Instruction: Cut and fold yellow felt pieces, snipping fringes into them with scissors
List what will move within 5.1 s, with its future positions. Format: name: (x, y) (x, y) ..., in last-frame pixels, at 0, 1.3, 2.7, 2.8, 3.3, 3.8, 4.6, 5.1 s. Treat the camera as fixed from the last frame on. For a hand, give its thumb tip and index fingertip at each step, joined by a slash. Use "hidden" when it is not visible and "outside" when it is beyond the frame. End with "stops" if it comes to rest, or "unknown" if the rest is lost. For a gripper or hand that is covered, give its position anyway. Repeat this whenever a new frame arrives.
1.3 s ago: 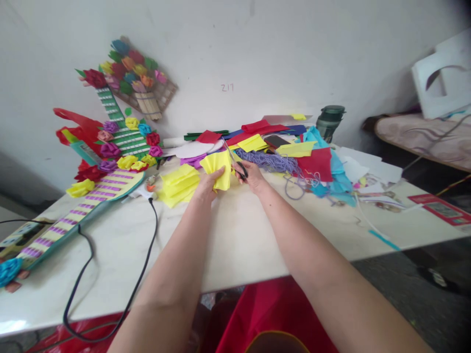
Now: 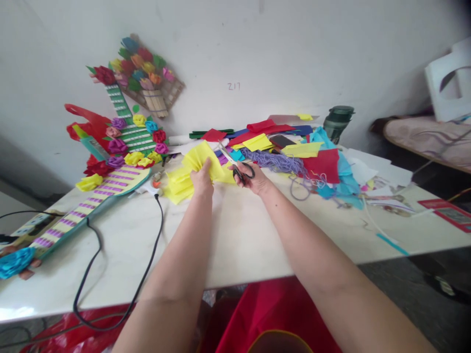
black-handled scissors: (238, 169) (239, 175) (245, 181) stops
yellow felt sheet: (205, 162) (219, 162) (227, 167) (228, 166) (229, 166) (231, 167) (230, 170) (235, 167)
left hand: (210, 158)/(205, 157) (228, 164)/(222, 159) (232, 165)/(229, 162) (230, 164)/(228, 163) (230, 163)/(227, 163) (222, 160)/(224, 165) (214, 157)/(218, 165) unknown
right hand: (236, 162)/(230, 170) (237, 180)/(245, 176) (239, 159)/(242, 164) (240, 158)/(243, 163) (242, 160)/(244, 162) (246, 159)/(248, 160) (245, 160)/(247, 161) (252, 158)/(252, 160)

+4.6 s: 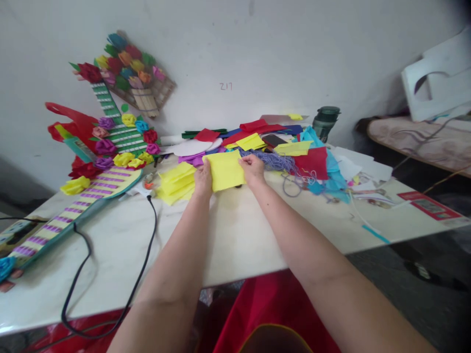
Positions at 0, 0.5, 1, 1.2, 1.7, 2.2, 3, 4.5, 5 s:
yellow felt sheet: (224, 170) (229, 166) (218, 162) (217, 162) (220, 162) (212, 157) (220, 169) hidden (213, 165)
yellow felt sheet: hidden hidden (252, 153) (262, 151) (264, 155) stops
right hand: (239, 159)/(240, 161) (245, 157)/(246, 159) (266, 154)/(265, 154) (277, 157)/(277, 155) (241, 160)/(244, 152) (221, 178)/(217, 160) (226, 166)/(224, 164) unknown

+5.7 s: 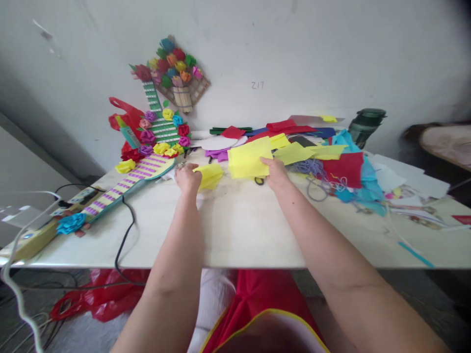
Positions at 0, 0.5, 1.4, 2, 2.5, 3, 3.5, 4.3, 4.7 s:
yellow felt sheet: (249, 159) (253, 160) (252, 163) (252, 164) (253, 162) (240, 154) (228, 146) (221, 183) (222, 180)
stack of yellow felt pieces: (206, 176) (208, 176) (210, 178) (208, 175) (209, 165) (222, 184) (223, 185) (221, 191) (222, 185)
left hand: (196, 172)/(196, 167) (205, 175)/(205, 170) (202, 177)/(206, 171) (209, 185)/(212, 171) (202, 172)/(203, 168) (222, 169)/(222, 177) (215, 170)/(217, 170) (225, 167)/(226, 168) (238, 181)/(232, 173)

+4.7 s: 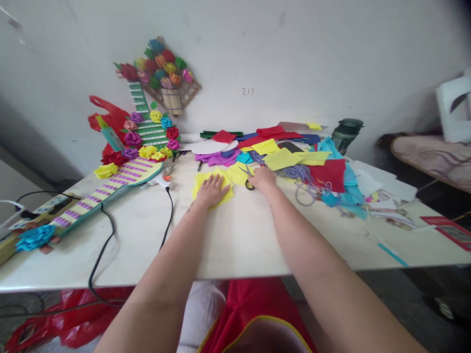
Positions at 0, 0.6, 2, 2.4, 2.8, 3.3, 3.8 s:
folded yellow felt strip: (238, 174) (239, 173) (246, 170) (245, 167) (245, 168) (247, 154) hidden
right hand: (250, 175)/(255, 172) (250, 181)/(249, 172) (253, 172)/(253, 169) (253, 175)/(251, 174) (248, 175)/(252, 169) (256, 167)/(255, 166) unknown

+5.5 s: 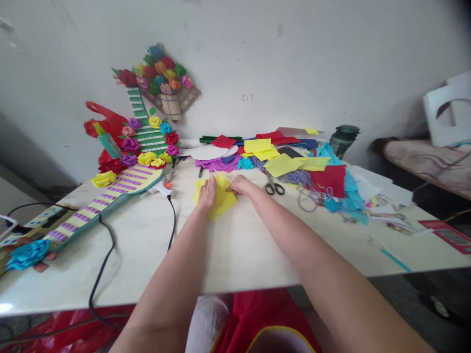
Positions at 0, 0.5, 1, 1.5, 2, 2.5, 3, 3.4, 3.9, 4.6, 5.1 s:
yellow felt sheet: (219, 193) (226, 186) (224, 188) (222, 188) (223, 188) (222, 187) (225, 186) (225, 186) (223, 192) stops
stack of yellow felt pieces: (219, 200) (224, 193) (224, 193) (222, 193) (222, 192) (221, 193) (224, 192) (221, 191) (221, 196) stops
thin white stick: (233, 176) (233, 167) (238, 169) (234, 173) (241, 173) (247, 172) (252, 172) (253, 171) (247, 172) stops
right hand: (226, 191)/(229, 191) (237, 179)/(238, 179) (242, 181)/(244, 178) (231, 177)/(229, 175) (238, 182)/(237, 184) (238, 182)/(237, 182) (255, 179)/(253, 179) (257, 176)/(253, 177) (250, 177)/(244, 177) (253, 175)/(252, 172) (243, 181)/(243, 174)

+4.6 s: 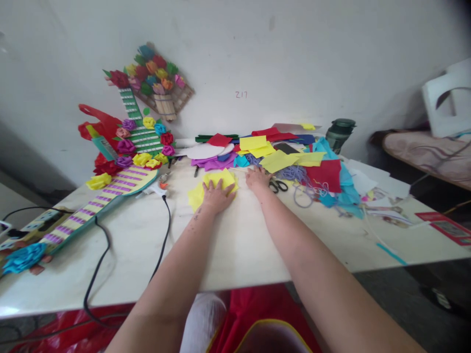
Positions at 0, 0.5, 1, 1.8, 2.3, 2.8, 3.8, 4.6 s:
yellow felt sheet: (278, 161) (278, 161) (278, 161) (278, 161) (278, 161) (277, 161) (218, 171) (207, 152)
right hand: (248, 173)/(248, 169) (239, 179)/(239, 172) (258, 173)/(255, 173) (251, 173)/(249, 170) (258, 165)/(259, 166) (277, 167)/(281, 162) (233, 180)/(226, 178) (211, 157)/(211, 152)

